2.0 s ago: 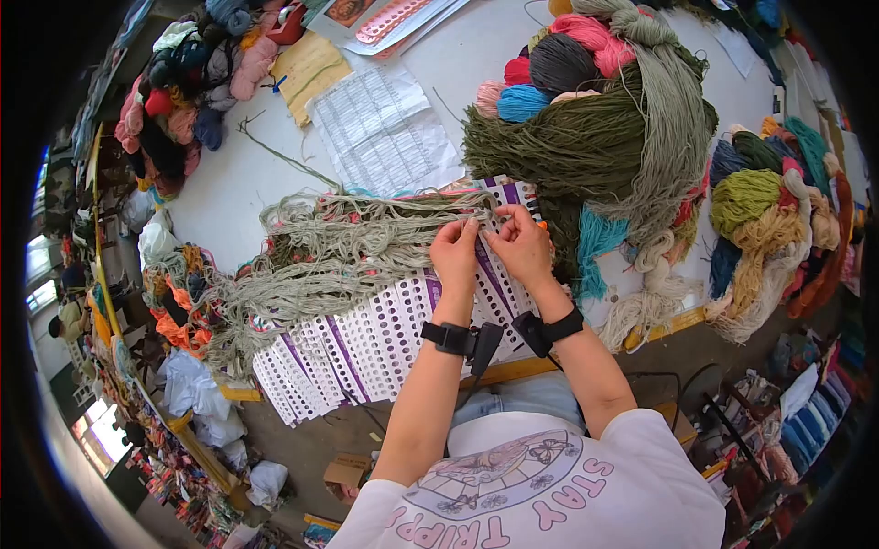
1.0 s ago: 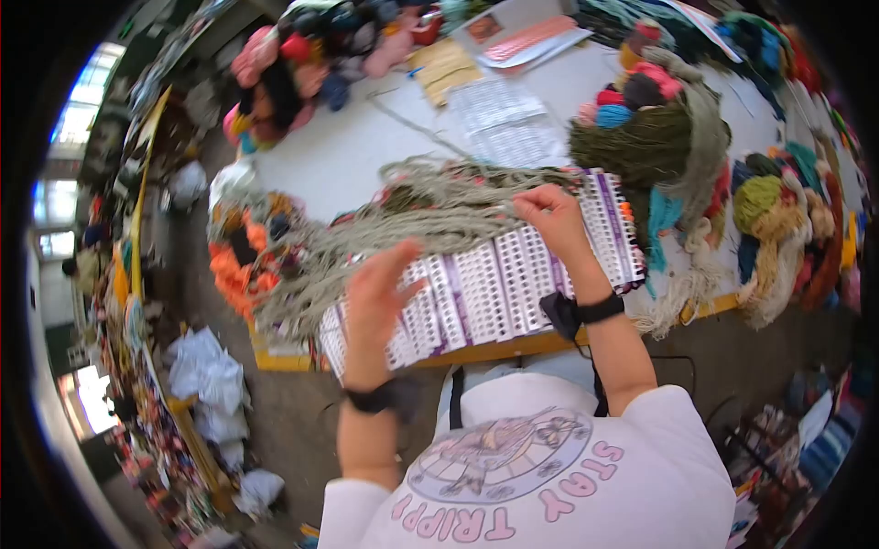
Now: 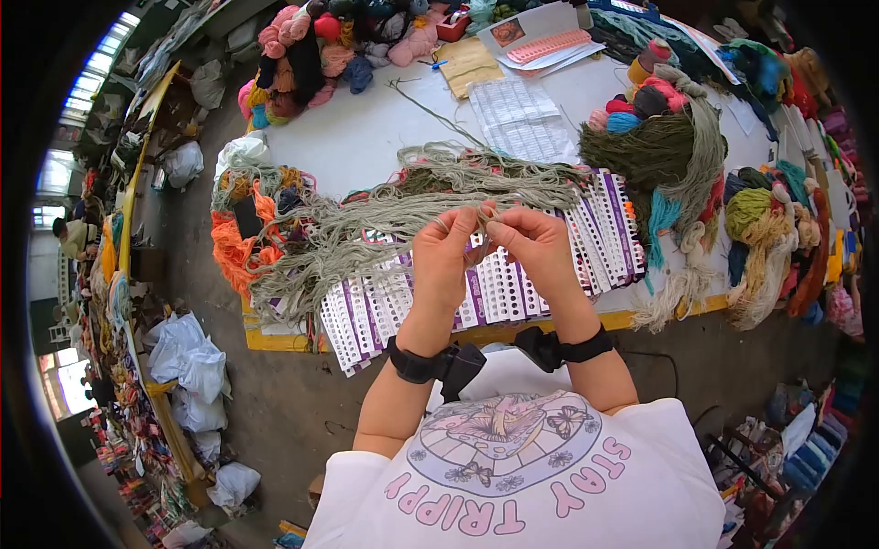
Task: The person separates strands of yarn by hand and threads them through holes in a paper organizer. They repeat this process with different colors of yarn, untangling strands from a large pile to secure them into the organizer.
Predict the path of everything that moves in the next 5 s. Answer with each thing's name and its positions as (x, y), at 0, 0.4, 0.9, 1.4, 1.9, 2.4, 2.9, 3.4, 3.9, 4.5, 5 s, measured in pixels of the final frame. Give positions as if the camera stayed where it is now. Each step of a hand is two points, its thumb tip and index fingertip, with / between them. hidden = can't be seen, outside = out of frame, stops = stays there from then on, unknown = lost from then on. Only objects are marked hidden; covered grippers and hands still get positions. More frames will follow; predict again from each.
bunch of grey-green yarn: (391, 220) (394, 216) (405, 207) (414, 204) (422, 200) (434, 196) (367, 237) (520, 184) (519, 183) (520, 183) (529, 170)
grey-green yarn strand: hidden hidden hidden hidden (509, 207) (522, 201) (596, 243) (606, 189) (598, 183) stops
left hand: (469, 209)/(482, 211) (474, 208)/(485, 209) (489, 201)/(497, 205) (494, 201)/(500, 202) (492, 198)/(499, 200) (501, 194)/(508, 199) (222, 263)/(224, 268) (606, 190)/(605, 194) (594, 183)/(588, 185) (594, 185)/(595, 189) (586, 169)/(589, 172)
right hand: (492, 229)/(489, 225) (495, 227)/(492, 223) (507, 218)/(501, 215) (507, 215)/(504, 212) (515, 217)/(516, 207) (530, 212)/(528, 203) (743, 289)/(747, 293) (621, 186)/(606, 189) (607, 184)/(604, 188) stops

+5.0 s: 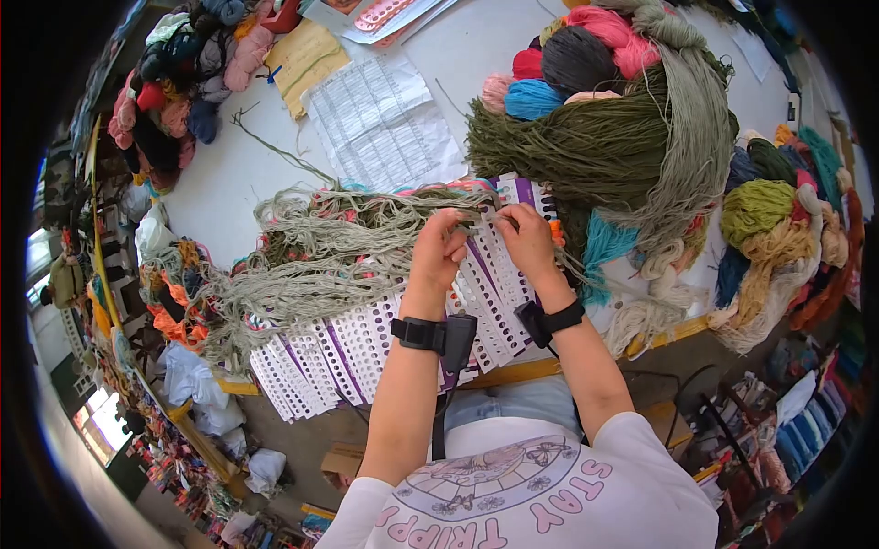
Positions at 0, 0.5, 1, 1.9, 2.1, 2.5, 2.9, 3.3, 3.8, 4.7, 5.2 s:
bunch of grey-green yarn: (350, 255) (280, 282) (341, 263) (318, 285) (305, 300) (227, 392) (193, 444) (191, 460) (190, 465) (192, 465) (195, 455)
grey-green yarn strand: (483, 217) (414, 209) (439, 228) (439, 242) (374, 281) (276, 361) hidden hidden hidden hidden hidden
left hand: (454, 213)/(460, 216) (334, 203)/(330, 212) (467, 238)/(459, 237) (389, 259)/(392, 260) (244, 346)/(242, 349) (171, 453)/(168, 438) (225, 447)/(232, 440) (219, 470)/(228, 467) (218, 480)/(228, 478) (207, 468)/(230, 469) (239, 475)/(242, 462)
right hand: (498, 219)/(501, 215) (485, 234)/(500, 201) (483, 262)/(494, 243) (495, 245)/(502, 233) (490, 247)/(496, 233) (440, 259)/(453, 241) (239, 463)/(240, 456) (241, 480)/(241, 474) (240, 484)/(241, 477) (244, 488)/(239, 479) (252, 475)/(249, 467)

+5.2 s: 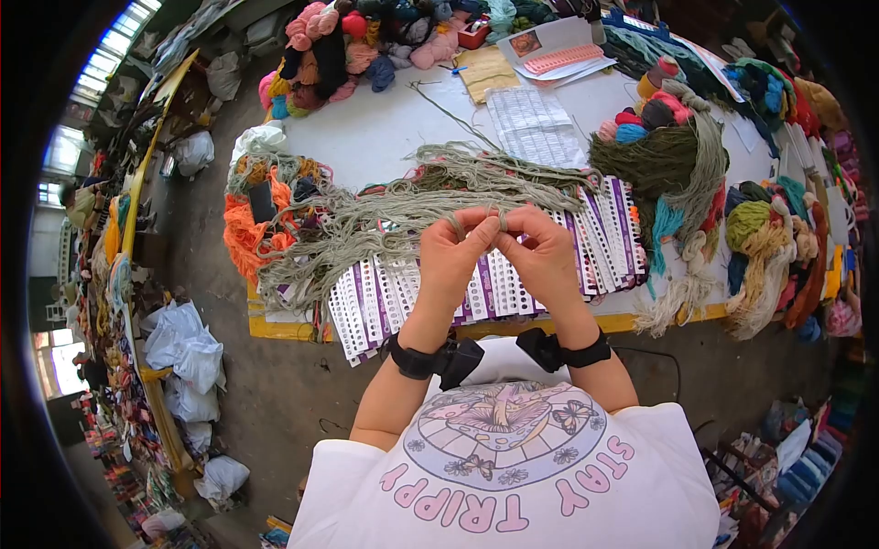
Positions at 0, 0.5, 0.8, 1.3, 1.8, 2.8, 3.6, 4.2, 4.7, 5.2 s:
bunch of grey-green yarn: (382, 218) (389, 214) (398, 209) (419, 209) (412, 200) (521, 193) (522, 187) (534, 177) (494, 187) (512, 174)
grey-green yarn strand: (500, 221) (501, 219) (505, 213) (594, 213) (613, 232) (603, 197) (601, 187) (605, 185) (537, 180) (583, 179)
left hand: (491, 220)/(494, 215) (489, 215)/(493, 215) (492, 203)/(497, 205) (318, 201)/(333, 189) (306, 152)/(300, 153) (601, 199)/(595, 199) (598, 189)/(599, 192) (592, 176)/(594, 178) (472, 143)/(475, 148) (576, 175)/(577, 170)
right hand: (494, 235)/(495, 225) (497, 231)/(498, 223) (507, 225)/(506, 219) (690, 238)/(689, 244) (771, 279)/(771, 279) (609, 198)/(605, 200) (608, 189)/(609, 187) (607, 188)/(606, 190) (594, 204)/(600, 181) (593, 204)/(599, 182)

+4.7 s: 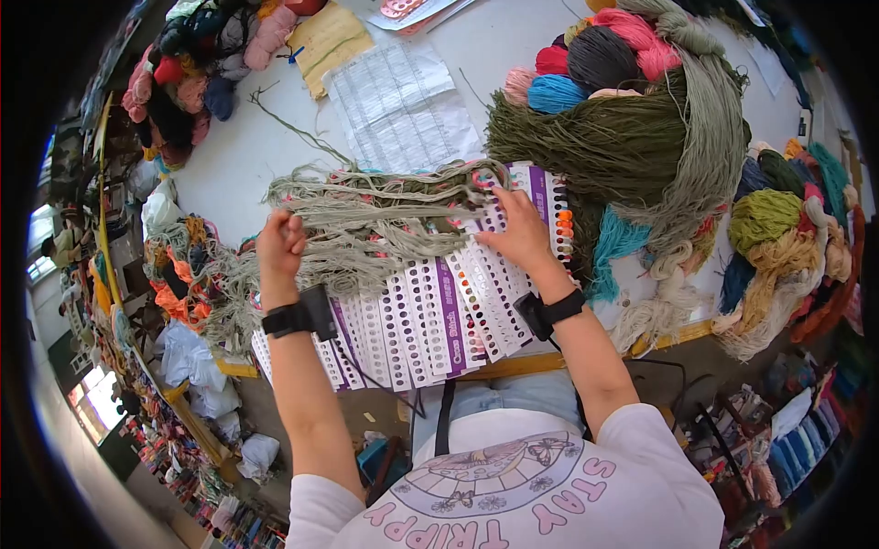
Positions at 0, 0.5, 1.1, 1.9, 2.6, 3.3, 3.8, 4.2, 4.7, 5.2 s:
bunch of grey-green yarn: (323, 258) (317, 264) (322, 265) (339, 261) (255, 324) (184, 447) (178, 448) (180, 443) (253, 293) (341, 273)
grey-green yarn strand: (391, 214) (448, 214) (456, 239) (480, 230) (300, 329) hidden hidden hidden hidden hidden
grey-green yarn strand: hidden hidden hidden hidden hidden hidden hidden (226, 463) (381, 408) (491, 250)
left hand: (282, 206)/(282, 220) (434, 210)/(437, 199) (441, 241)/(440, 240) (468, 232)/(472, 239) (126, 451)/(130, 454) (203, 452)/(217, 445) (194, 460)/(205, 458) (185, 431)/(193, 440) (157, 354)/(162, 363) (487, 248)/(491, 244)
right hand: (483, 234)/(498, 190) (482, 236)/(496, 193) (475, 261)/(487, 240) (508, 242)/(520, 232) (483, 247)/(494, 228) (229, 468)/(228, 459) (218, 468)/(217, 459) (231, 465)/(229, 464) (756, 369)/(751, 379) (495, 251)/(486, 242)

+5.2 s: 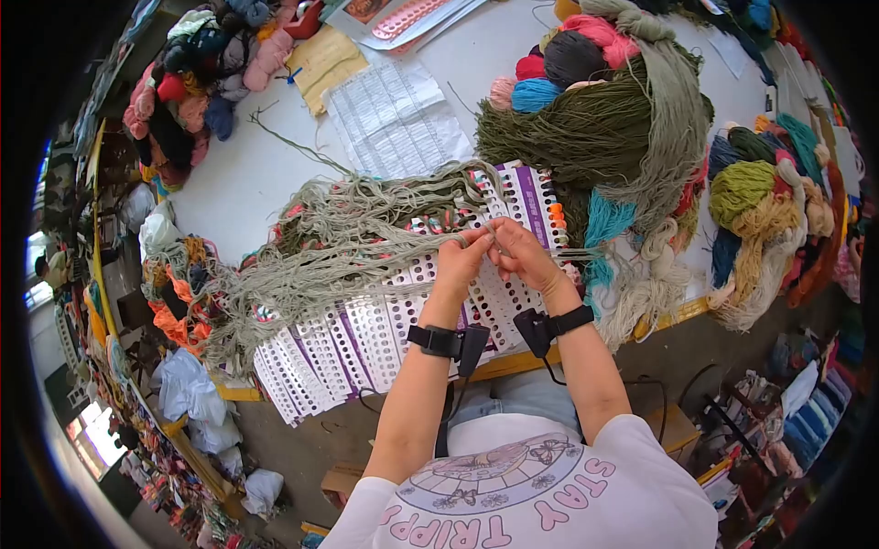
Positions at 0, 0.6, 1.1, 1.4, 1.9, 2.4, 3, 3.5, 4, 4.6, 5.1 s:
bunch of grey-green yarn: (350, 268) (350, 262) (350, 256) (357, 252) (248, 294) (334, 272) (341, 265) (296, 293) (212, 398) (191, 471) (188, 478)
grey-green yarn strand: (492, 236) (480, 217) (479, 222) (485, 229) (382, 245) (464, 239) (473, 230) (428, 252) (269, 372) hidden hidden
left hand: (488, 234)/(491, 231) (470, 226)/(474, 225) (450, 220)/(455, 219) (493, 236)/(484, 236) (276, 241)/(283, 238) (460, 241)/(452, 243) (471, 232)/(469, 238) (346, 280)/(353, 284) (135, 478)/(134, 466) (212, 475)/(221, 468) (206, 476)/(216, 477)
right hand: (496, 235)/(486, 230) (493, 220)/(495, 215) (491, 224)/(494, 220) (493, 216)/(498, 222) (483, 241)/(483, 225) (477, 257)/(479, 237) (488, 249)/(486, 234) (489, 248)/(488, 233) (467, 253)/(472, 240) (242, 481)/(241, 473) (232, 494)/(228, 483)

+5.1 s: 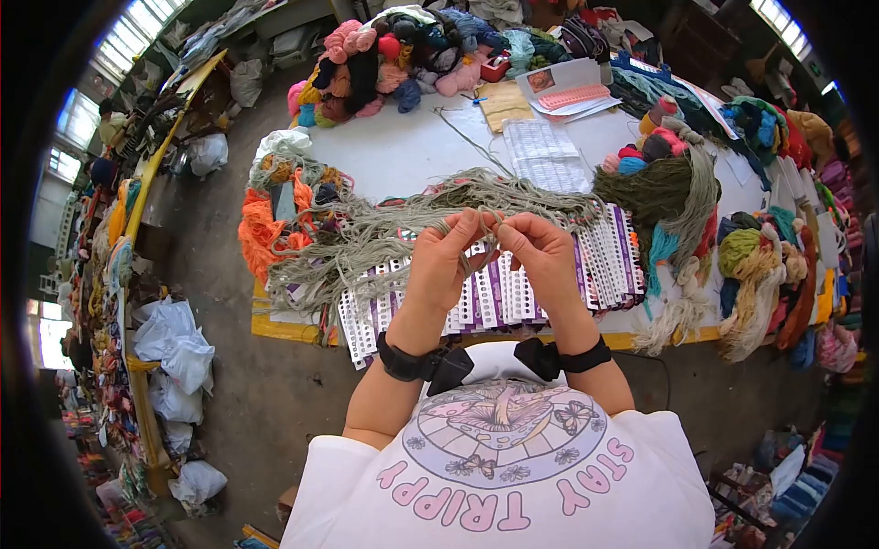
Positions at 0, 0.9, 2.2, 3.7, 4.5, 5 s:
bunch of grey-green yarn: (378, 236) (396, 234) (343, 257) (533, 214) (520, 222) (529, 213)
grey-green yarn strand: (494, 228) (551, 245) (562, 293) (604, 228) (592, 221) (594, 223)
left hand: (468, 213)/(483, 218) (319, 235)/(316, 236) (183, 315)/(188, 319) (603, 228)/(601, 230) (586, 227)/(583, 229) (584, 221)/(584, 223)
right hand: (502, 232)/(497, 226) (666, 234)/(667, 240) (772, 308)/(768, 307) (607, 227)/(600, 226) stops

